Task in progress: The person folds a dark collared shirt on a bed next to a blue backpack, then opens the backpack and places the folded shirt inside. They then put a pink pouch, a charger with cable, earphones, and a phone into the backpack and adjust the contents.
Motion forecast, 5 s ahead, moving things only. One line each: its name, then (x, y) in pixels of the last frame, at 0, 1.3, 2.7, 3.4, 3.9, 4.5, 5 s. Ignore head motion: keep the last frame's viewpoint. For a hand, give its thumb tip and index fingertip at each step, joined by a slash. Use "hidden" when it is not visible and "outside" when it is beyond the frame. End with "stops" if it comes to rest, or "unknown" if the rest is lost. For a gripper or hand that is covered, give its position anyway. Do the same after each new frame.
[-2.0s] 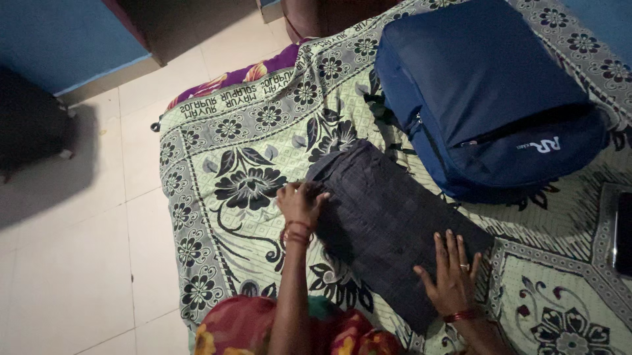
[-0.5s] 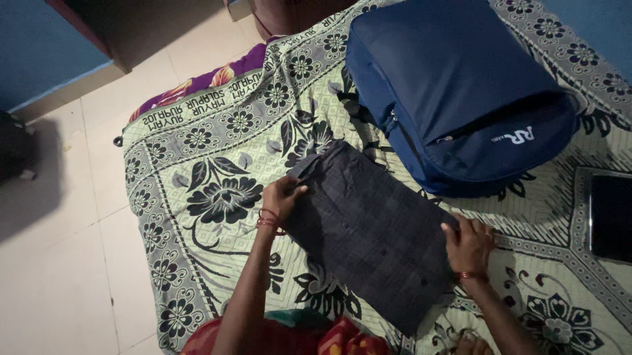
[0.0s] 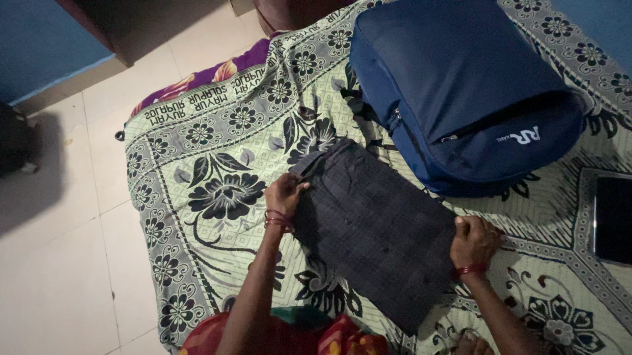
dark checked collared shirt: (375, 233) (379, 231) (357, 216) (343, 198) (342, 202) (340, 204) (352, 206)
left hand: (309, 183)/(298, 178) (393, 231)/(392, 204) (322, 214)/(363, 211) (326, 224)/(342, 217) (321, 217)/(339, 207) (318, 213)/(342, 201) (365, 242)/(363, 226)
right hand: (458, 217)/(463, 223) (436, 272)/(443, 266) (398, 225)/(395, 220) (317, 173)/(323, 168) (319, 198)/(310, 174) (339, 173)/(330, 157) (386, 221)/(386, 213)

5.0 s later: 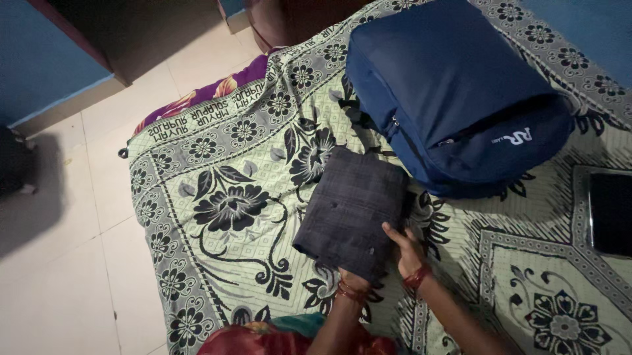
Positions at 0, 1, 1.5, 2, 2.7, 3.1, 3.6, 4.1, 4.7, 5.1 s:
dark checked collared shirt: (354, 212) (359, 213) (343, 182) (331, 213) (331, 216) stops
left hand: (368, 247)/(365, 231) (332, 219)/(329, 205) (289, 212)/(322, 192) (284, 214)/(302, 206) (303, 205)/(298, 192) (299, 205)/(291, 189) (316, 215)/(315, 212) stops
right hand: (388, 225)/(388, 217) (382, 233)/(384, 218) (365, 231)/(370, 195) (339, 243)/(318, 231) (340, 264)/(328, 238) (344, 264)/(335, 240) (348, 239)/(338, 217) (338, 231)/(333, 208) (344, 208)/(338, 203) (341, 214)/(338, 203)

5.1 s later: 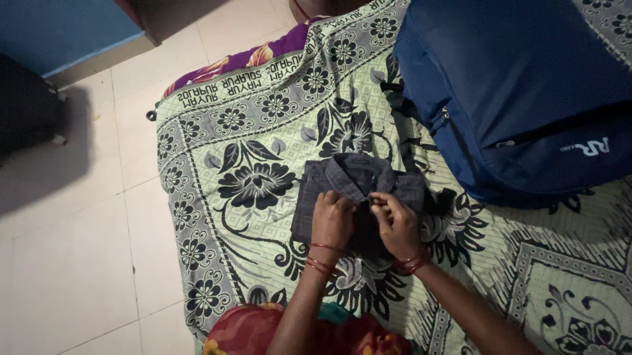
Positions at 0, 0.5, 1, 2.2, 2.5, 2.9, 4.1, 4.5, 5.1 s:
left hand: (351, 205)/(349, 204) (354, 202)/(346, 199) (366, 199)/(359, 193) (362, 203)/(361, 193) (362, 201)/(364, 193) (374, 204)/(364, 199) (306, 182)/(304, 178) (316, 173)/(307, 175) (316, 166)/(308, 171)
right hand: (375, 206)/(373, 194) (374, 211)/(367, 198) (381, 217)/(371, 206) (395, 180)/(392, 170) (398, 181)/(395, 176) (390, 190)/(377, 183) (350, 231)/(341, 199) stops

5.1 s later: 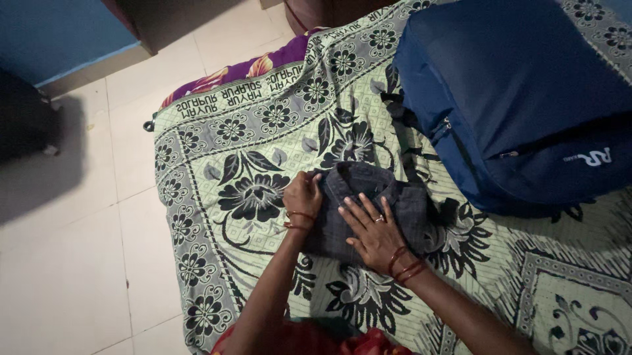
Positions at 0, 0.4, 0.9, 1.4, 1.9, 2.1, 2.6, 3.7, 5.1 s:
left hand: (317, 176)/(309, 181) (303, 175)/(308, 182) (314, 187)/(307, 189) (304, 183)/(304, 190) (316, 171)/(310, 176) (313, 171)/(310, 177) (372, 224)/(362, 187) stops
right hand: (349, 239)/(342, 209) (350, 237)/(341, 207) (351, 236)/(342, 207) (352, 238)/(342, 208) (351, 237)/(343, 207) (352, 238)/(343, 208) (360, 237)/(356, 202) (422, 181)/(427, 186) (386, 233)/(405, 204)

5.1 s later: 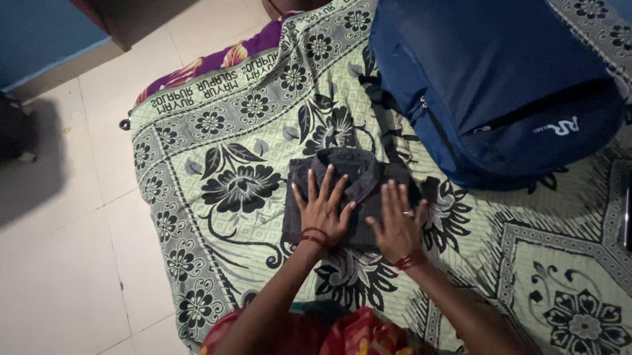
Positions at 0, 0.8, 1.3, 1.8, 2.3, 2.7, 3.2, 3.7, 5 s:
left hand: (352, 205)/(344, 176) (351, 206)/(342, 177) (368, 230)/(350, 195) (348, 217)/(322, 184) (276, 190)/(264, 177) (307, 174)/(289, 177) (297, 166)/(290, 173) (285, 161)/(288, 167) (289, 176)/(283, 182)
right hand: (369, 217)/(386, 186) (354, 230)/(367, 195) (361, 231)/(366, 198) (352, 232)/(354, 200) stops

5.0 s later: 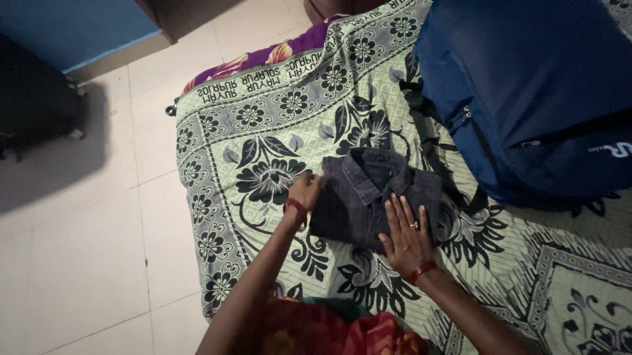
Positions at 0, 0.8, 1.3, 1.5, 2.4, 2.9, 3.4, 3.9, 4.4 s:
left hand: (322, 172)/(314, 178) (334, 184)/(321, 184) (379, 215)/(381, 189) (378, 222)/(380, 193) (388, 197)/(375, 191) (386, 199)/(371, 185) (379, 202)/(370, 177) (379, 203)/(368, 175) (376, 202)/(365, 175)
right hand: (382, 233)/(389, 201) (383, 234)/(392, 202) (395, 245)/(397, 214) (393, 246)/(399, 214) (414, 172)/(409, 169) (413, 171)/(407, 162) (391, 222)/(391, 193) (426, 258)/(438, 228) (452, 293)/(455, 261)

